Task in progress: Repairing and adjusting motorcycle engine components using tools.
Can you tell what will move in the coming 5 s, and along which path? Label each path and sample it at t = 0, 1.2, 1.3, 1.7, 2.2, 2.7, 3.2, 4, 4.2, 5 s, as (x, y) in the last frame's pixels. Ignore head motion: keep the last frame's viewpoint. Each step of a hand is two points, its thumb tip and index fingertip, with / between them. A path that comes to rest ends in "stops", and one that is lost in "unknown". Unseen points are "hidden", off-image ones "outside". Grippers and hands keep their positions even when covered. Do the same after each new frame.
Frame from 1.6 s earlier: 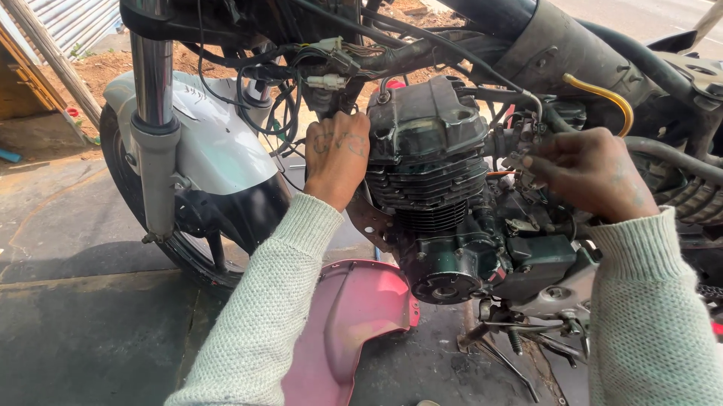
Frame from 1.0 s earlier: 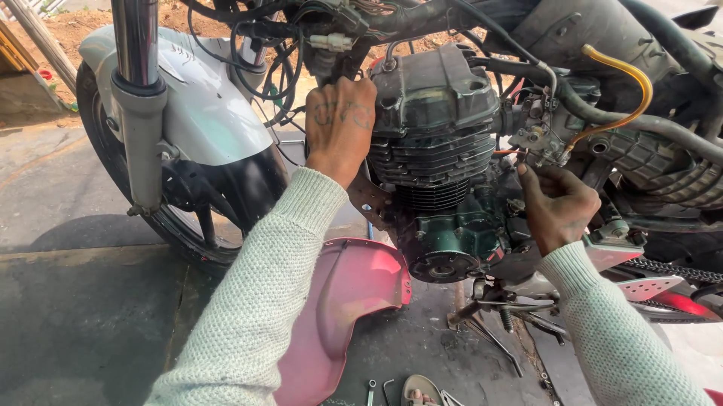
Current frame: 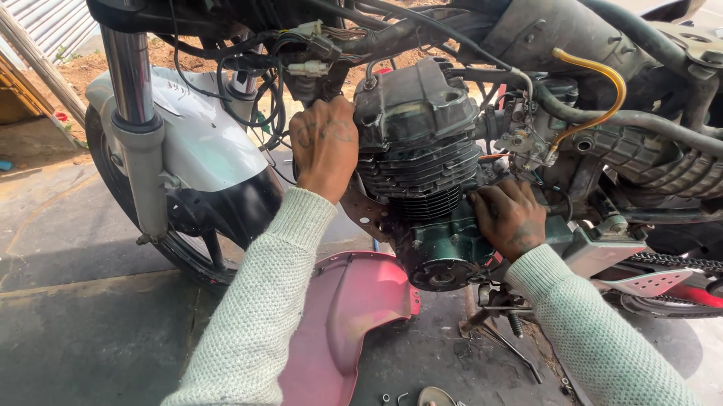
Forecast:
left hand: (343, 113)/(342, 115) (343, 117)/(343, 126) (343, 117)/(342, 128) (340, 113)/(340, 122) (338, 113)/(341, 121) (342, 114)/(342, 122) (340, 116)/(342, 128) (322, 95)/(332, 79) (362, 92)/(360, 90) (356, 89)/(357, 88)
right hand: (476, 197)/(482, 192) (514, 167)/(526, 174) (504, 173)/(517, 181) (465, 204)/(475, 205) (464, 207)/(473, 207) (464, 209)/(473, 206) (466, 210)/(475, 209) (462, 211)/(470, 206) stops

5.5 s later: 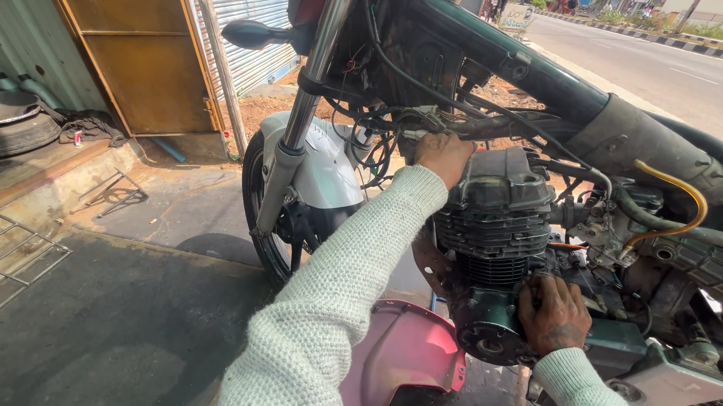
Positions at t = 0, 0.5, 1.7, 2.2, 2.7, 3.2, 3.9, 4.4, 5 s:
left hand: (456, 154)/(460, 155) (455, 161)/(460, 155) (487, 215)/(434, 170) (482, 205)/(432, 167) (472, 200)/(450, 184) (473, 210)/(434, 177) (474, 212)/(442, 176) (472, 209)/(441, 174) (477, 217)/(441, 176)
right hand: (524, 288)/(535, 287) (523, 286)/(535, 287) (434, 157)/(440, 159) (415, 165)/(438, 166) (407, 169)/(430, 171) (412, 175)/(434, 175) (412, 183)/(438, 173) stops

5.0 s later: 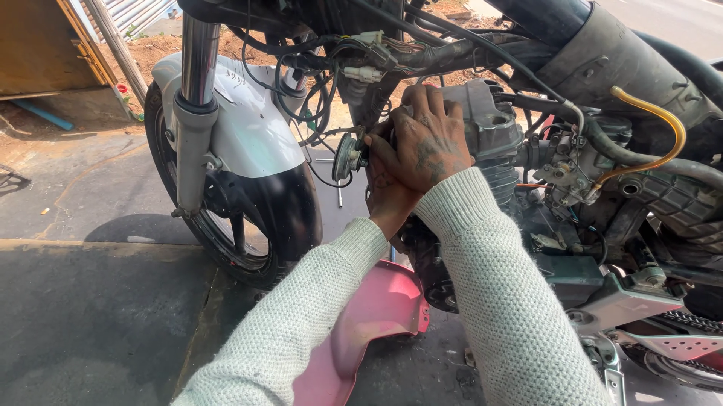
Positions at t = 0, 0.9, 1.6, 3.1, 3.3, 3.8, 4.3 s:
left hand: (444, 170)/(397, 125) (443, 167)/(393, 124) (441, 169)/(393, 125) (445, 175)/(392, 136) (436, 173)/(377, 127) (445, 175)/(375, 128) (444, 165)/(376, 111)
right hand: (367, 142)/(400, 124) (368, 142)/(399, 121) (368, 139)/(400, 120) outside outside/(396, 404) (365, 380)/(358, 364) (408, 138)/(406, 126)

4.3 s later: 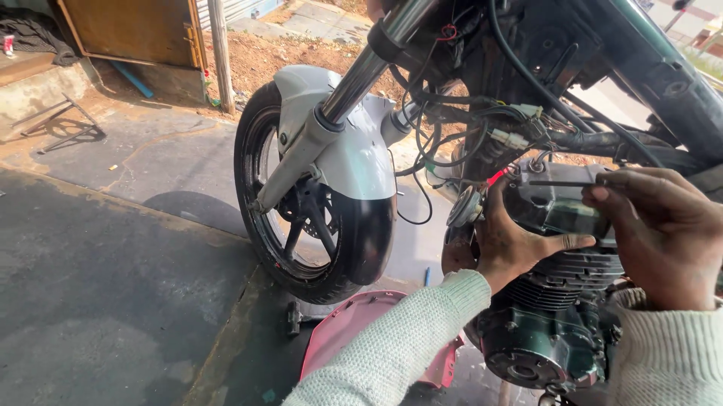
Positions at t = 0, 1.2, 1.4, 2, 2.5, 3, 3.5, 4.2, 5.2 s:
black L-shaped Allen key: (565, 184) (537, 168) (538, 165) (540, 163) (545, 159) (537, 162) (528, 165) (530, 161) hidden
left hand: (593, 243)/(514, 174) (566, 242)/(510, 183) (567, 242)/(510, 186) (577, 244)/(507, 183) (572, 245)/(506, 185) (556, 240)/(509, 195) (580, 250)/(511, 184) (572, 245)/(511, 182) (560, 230)/(512, 171)
right hand: (577, 212)/(578, 201) (550, 169)/(553, 164) (550, 169)/(557, 164) (558, 165)/(567, 155) (558, 164)/(558, 158) (529, 156)/(537, 160) (537, 169)/(537, 155) (539, 163)/(539, 146) (531, 145)/(534, 136)

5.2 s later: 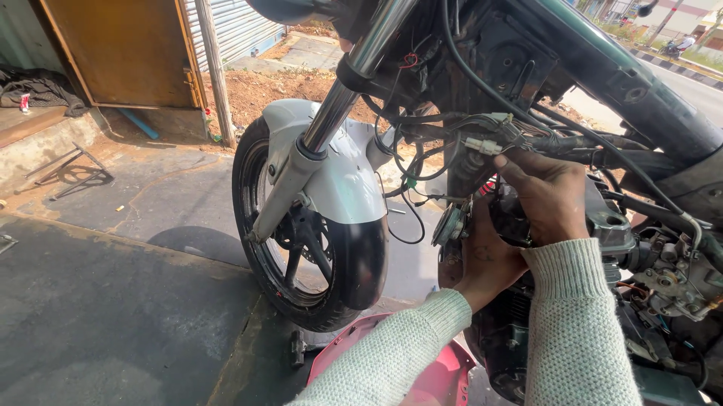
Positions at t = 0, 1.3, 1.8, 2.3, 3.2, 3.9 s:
left hand: (541, 243)/(487, 186) (529, 243)/(497, 198) (527, 239)/(491, 188) (520, 240)/(491, 197) (521, 248)/(501, 221) (533, 256)/(496, 203)

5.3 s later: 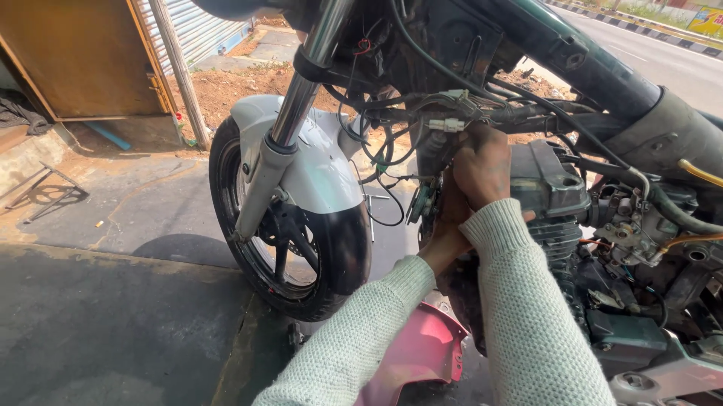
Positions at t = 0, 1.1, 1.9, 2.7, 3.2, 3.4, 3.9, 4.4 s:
left hand: (505, 225)/(475, 190) (500, 236)/(489, 214) (511, 227)/(458, 171) (506, 228)/(460, 164) (533, 234)/(458, 164) (528, 237)/(457, 163) (530, 236)/(456, 164) (527, 235)/(465, 171)
right hand: (470, 142)/(462, 134) (474, 145)/(502, 131) (474, 150)/(483, 149) (471, 137)/(473, 133) (492, 162)/(485, 149) (494, 176)/(478, 161) (509, 178)/(478, 161) (500, 170)/(480, 161)

